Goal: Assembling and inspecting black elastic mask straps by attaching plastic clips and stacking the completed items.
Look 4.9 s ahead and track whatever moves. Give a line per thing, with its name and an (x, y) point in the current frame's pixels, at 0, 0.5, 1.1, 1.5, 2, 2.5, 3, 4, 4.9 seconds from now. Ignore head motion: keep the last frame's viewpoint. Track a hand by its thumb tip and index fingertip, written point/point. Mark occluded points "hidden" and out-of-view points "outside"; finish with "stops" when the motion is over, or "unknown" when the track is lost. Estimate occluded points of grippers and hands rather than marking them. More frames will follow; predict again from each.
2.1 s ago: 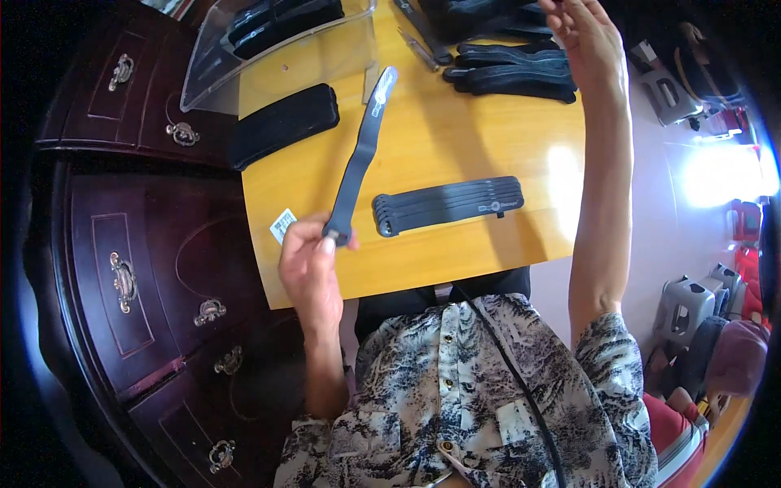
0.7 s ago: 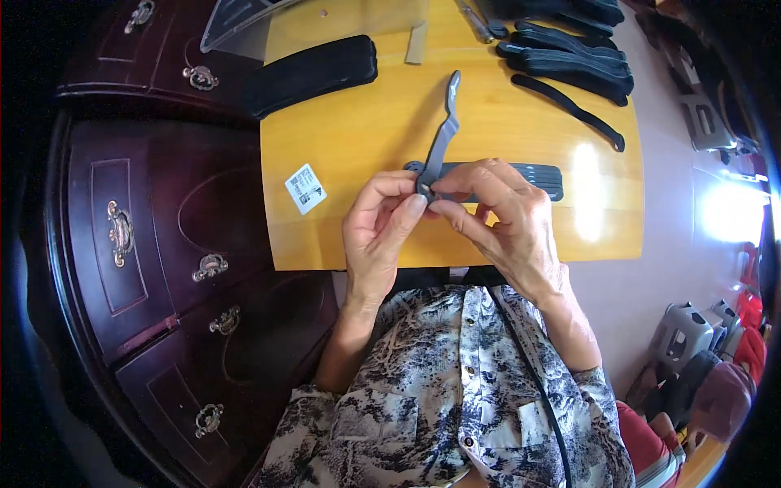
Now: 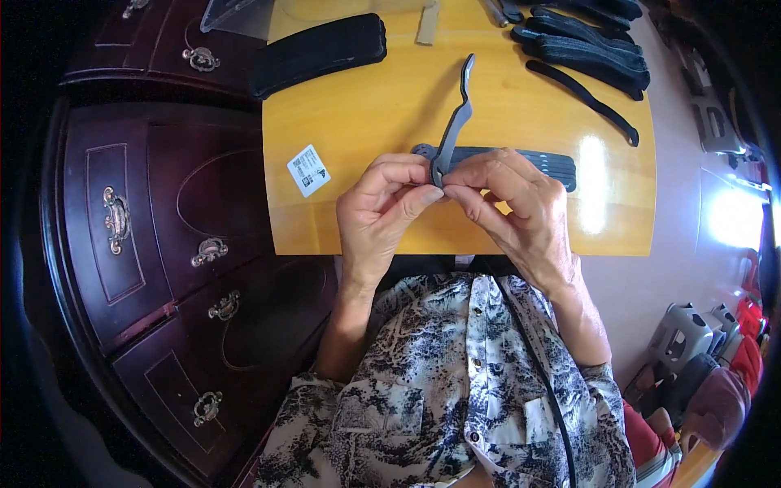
gray logo-printed strap bunch: (459, 120) (450, 124) (454, 124) (455, 118) (456, 113) (466, 118) (449, 107) (440, 105) (413, 139)
black strap with loop end: hidden hidden hidden hidden hidden hidden (435, 151) (439, 152) (655, 7)
left hand: (434, 192)/(425, 176) (439, 199)/(436, 183) (449, 197)/(442, 184) (441, 193)/(432, 179) (424, 185)/(415, 171) (426, 177)/(423, 168) (403, 166)/(414, 157) (413, 155)/(429, 148) (358, 225)/(361, 225)
right hand: (459, 194)/(462, 180) (468, 198)/(471, 187) (469, 196)/(470, 188) (449, 191)/(462, 185) (443, 184)/(455, 177) (442, 184)/(459, 178) (451, 159)/(456, 154) (428, 179)/(431, 129) unknown

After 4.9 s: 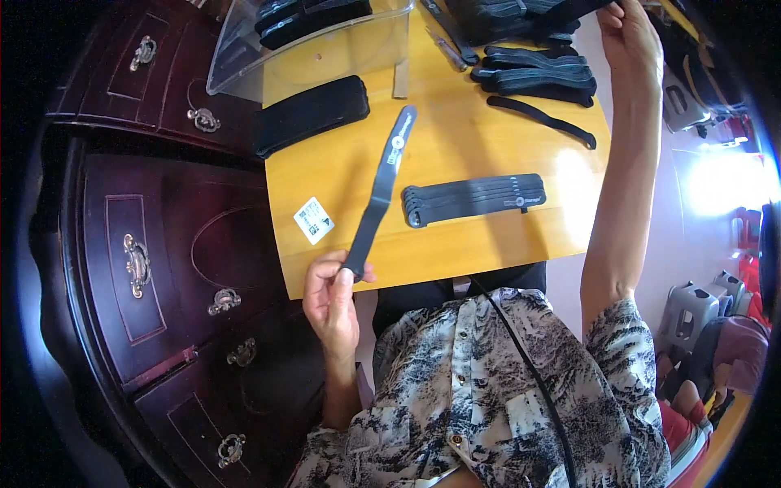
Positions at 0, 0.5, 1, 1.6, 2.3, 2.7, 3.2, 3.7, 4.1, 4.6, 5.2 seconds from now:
gray logo-printed strap bunch: (382, 193) (384, 158) (394, 174) (394, 176) (395, 181) (386, 185) (387, 182) (389, 167) (404, 156) (396, 189) (408, 191)
black strap with loop end: (566, 12) (527, 126) (527, 155) (517, 149) stops
black strap with loop end: hidden hidden hidden hidden hidden hidden hidden hidden hidden (371, 167) (416, 195)
left hand: (345, 271)/(349, 271) (362, 223)/(365, 225) (372, 229)/(373, 224) (368, 233)/(376, 225) (395, 246)/(391, 237) (396, 250)/(392, 243) (400, 245)/(398, 240) (395, 221)/(394, 219) (401, 207)/(399, 213) (396, 205)/(389, 214) (395, 215)/(402, 223)
right hand: outside (581, 126)/(568, 128) (574, 156)/(580, 162) (534, 167)/(552, 147) (411, 244)/(410, 228) (414, 247)/(409, 236) (418, 242)/(418, 232) (410, 229)/(416, 219) (413, 220)/(426, 211) (425, 159)/(425, 162) (430, 203)/(416, 176)

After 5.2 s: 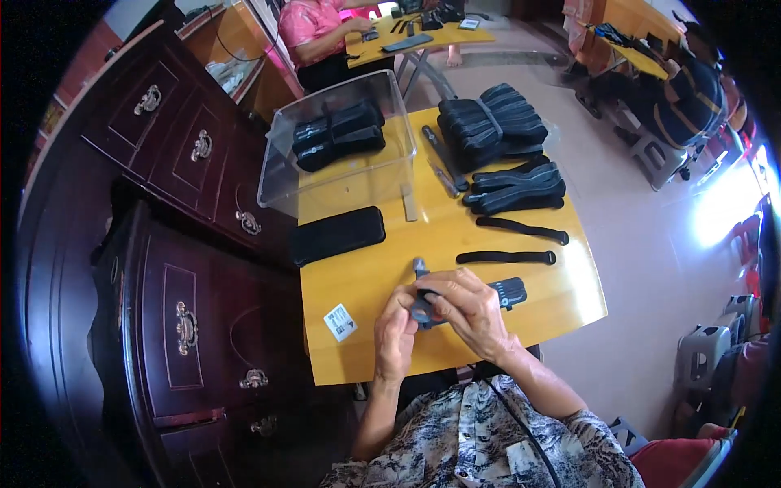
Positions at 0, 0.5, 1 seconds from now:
gray logo-printed strap bunch: (420, 293) (414, 270) (381, 295)
black strap with loop end: (426, 295) (423, 280) (378, 243)
left hand: (411, 310)/(416, 316) (420, 302)/(423, 312) (384, 315)/(389, 330)
right hand: (435, 301)/(425, 282) (424, 296)/(424, 285) (383, 206)/(367, 219)

